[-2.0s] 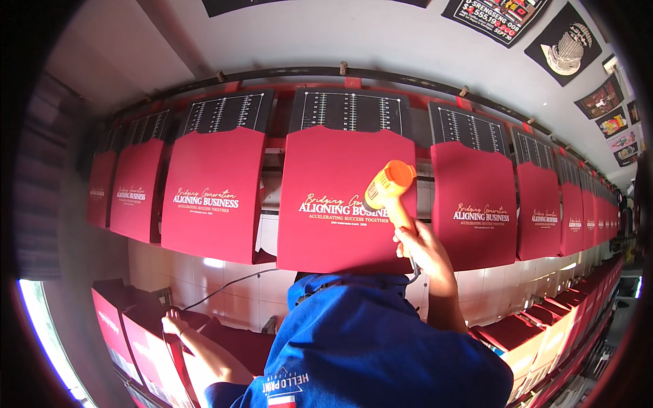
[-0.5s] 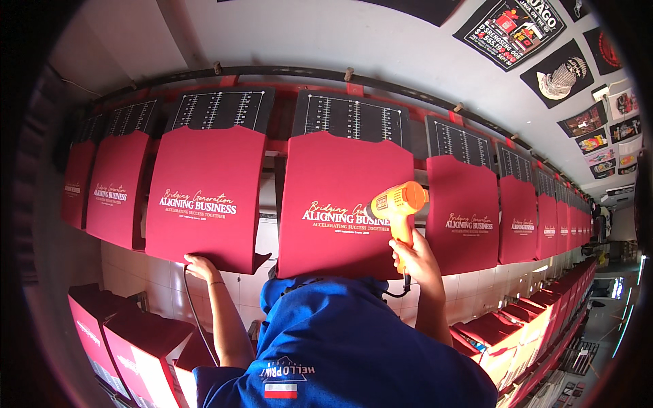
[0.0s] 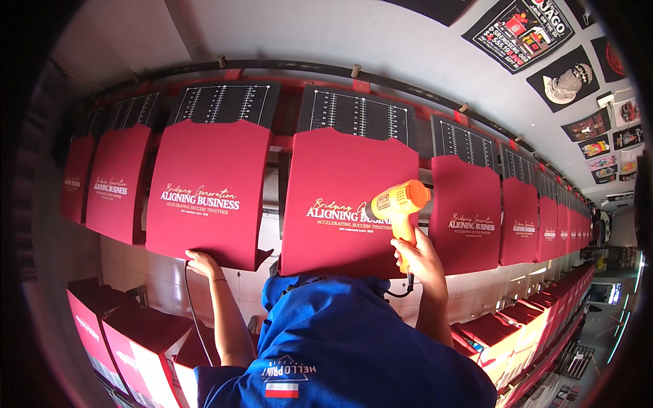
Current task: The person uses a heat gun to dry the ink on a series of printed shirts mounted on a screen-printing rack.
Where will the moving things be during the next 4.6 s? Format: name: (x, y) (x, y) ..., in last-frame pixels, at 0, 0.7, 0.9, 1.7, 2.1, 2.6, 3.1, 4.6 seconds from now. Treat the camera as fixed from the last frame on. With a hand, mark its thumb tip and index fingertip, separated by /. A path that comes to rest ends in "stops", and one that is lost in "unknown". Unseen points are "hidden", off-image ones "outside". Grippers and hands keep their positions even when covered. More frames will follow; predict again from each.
orange heat gun: (401, 206) (389, 200) (393, 194) (373, 203) (375, 198) (363, 195) (355, 197) (329, 195)
right hand: (395, 241)/(398, 238) (384, 236)/(388, 229) (388, 230)/(391, 219) (376, 240)/(379, 235) (377, 234)/(379, 226) (370, 231)/(370, 222) (363, 236)/(362, 224) (338, 235)/(338, 221)

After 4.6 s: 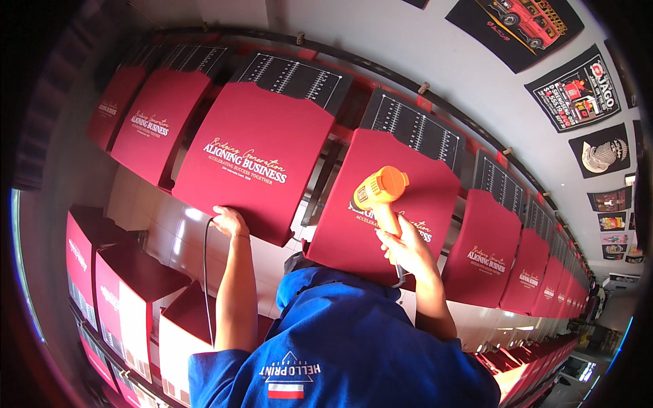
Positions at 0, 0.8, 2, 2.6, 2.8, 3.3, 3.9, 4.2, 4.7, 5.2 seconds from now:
orange heat gun: (382, 194) (383, 189) (390, 214) (403, 219) (408, 222) (419, 226) (429, 232) (433, 235) (439, 238) (448, 242)
right hand: (380, 233)/(381, 221) (376, 225)/(380, 218) (381, 252)/(386, 243) (392, 256)/(396, 248) (396, 258)/(402, 252) (407, 261)/(411, 256) (417, 267)/(423, 253) (421, 268)/(426, 256) (427, 270)/(431, 261) (434, 272)/(437, 264)

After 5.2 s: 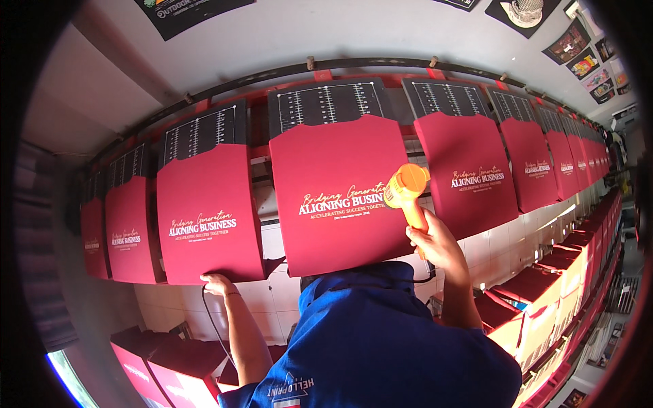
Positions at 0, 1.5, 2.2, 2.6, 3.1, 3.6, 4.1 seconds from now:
orange heat gun: (406, 191) (217, 206) (215, 208) (210, 205) (201, 204) (199, 206) (186, 209)
left hand: (201, 271)/(209, 282) (138, 283)/(132, 290) (136, 267)/(139, 280) stops
right hand: (408, 229)/(410, 218) (213, 239)/(221, 231) (213, 241)/(220, 233) (210, 240)/(218, 231) (202, 238)/(210, 230) (200, 241)/(208, 229) (189, 242)/(197, 232)

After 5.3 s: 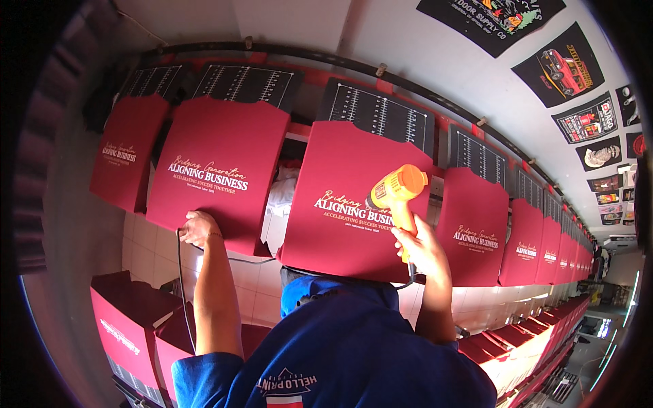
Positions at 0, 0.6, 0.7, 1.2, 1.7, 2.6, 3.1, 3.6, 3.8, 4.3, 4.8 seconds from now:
orange heat gun: (398, 193) (381, 192) (378, 193) (367, 189) (363, 185) (341, 181) (343, 175) (338, 180) (337, 189) (347, 199) (359, 203)
right hand: (395, 230)/(396, 220) (381, 232)/(383, 223) (381, 231)/(382, 222) (372, 228)/(372, 219) (368, 224)/(369, 213) (350, 222)/(350, 209) (350, 216)/(350, 202) (347, 220)/(347, 209) (347, 231)/(348, 219) (353, 241)/(355, 231) (366, 244)/(368, 233)

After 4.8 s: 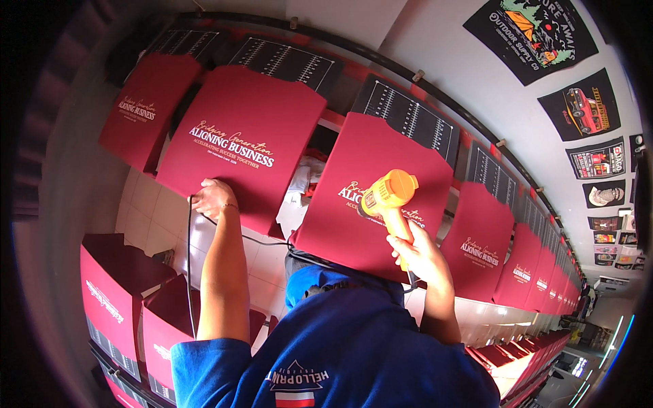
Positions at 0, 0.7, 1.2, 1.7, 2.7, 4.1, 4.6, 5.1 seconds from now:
orange heat gun: (389, 198) (406, 207) (419, 210) (425, 221) (445, 235) (286, 134) (271, 121) (268, 125)
left hand: (204, 183)/(193, 201) (202, 183)/(192, 200) (198, 184)/(190, 204) (207, 199)/(200, 194) (202, 189)/(193, 204) (69, 164)/(77, 164) (73, 163)/(81, 163) unknown
right hand: (390, 238)/(392, 229) (403, 246)/(404, 239) (411, 247)/(413, 244) (414, 255)/(417, 250) (426, 260)/(431, 251) (262, 167)/(271, 164) (248, 150)/(259, 149) (244, 158)/(256, 155)

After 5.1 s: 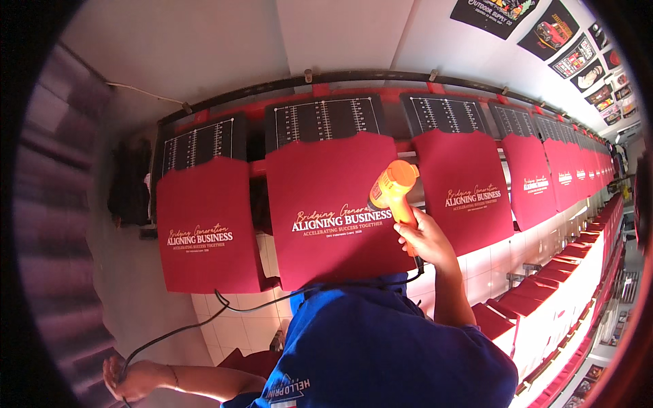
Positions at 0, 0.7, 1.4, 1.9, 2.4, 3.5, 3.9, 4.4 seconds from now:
orange heat gun: (394, 189) (409, 194) (384, 196) (375, 195) (361, 196) (339, 205) (338, 199) (329, 198)
left hand: (110, 380)/(104, 363) (108, 382)/(98, 363) (106, 367)/(96, 349) (104, 360)/(91, 341) (101, 354)/(87, 336) (94, 323)/(78, 303) (198, 316)/(193, 307) (291, 360)/(295, 352)
right hand: (397, 226)/(398, 217) (412, 229)/(411, 222) (392, 231)/(393, 226) (384, 233)/(383, 221) (370, 233)/(371, 219) (350, 243)/(350, 229) (347, 239)/(347, 227) (339, 237)/(341, 222)

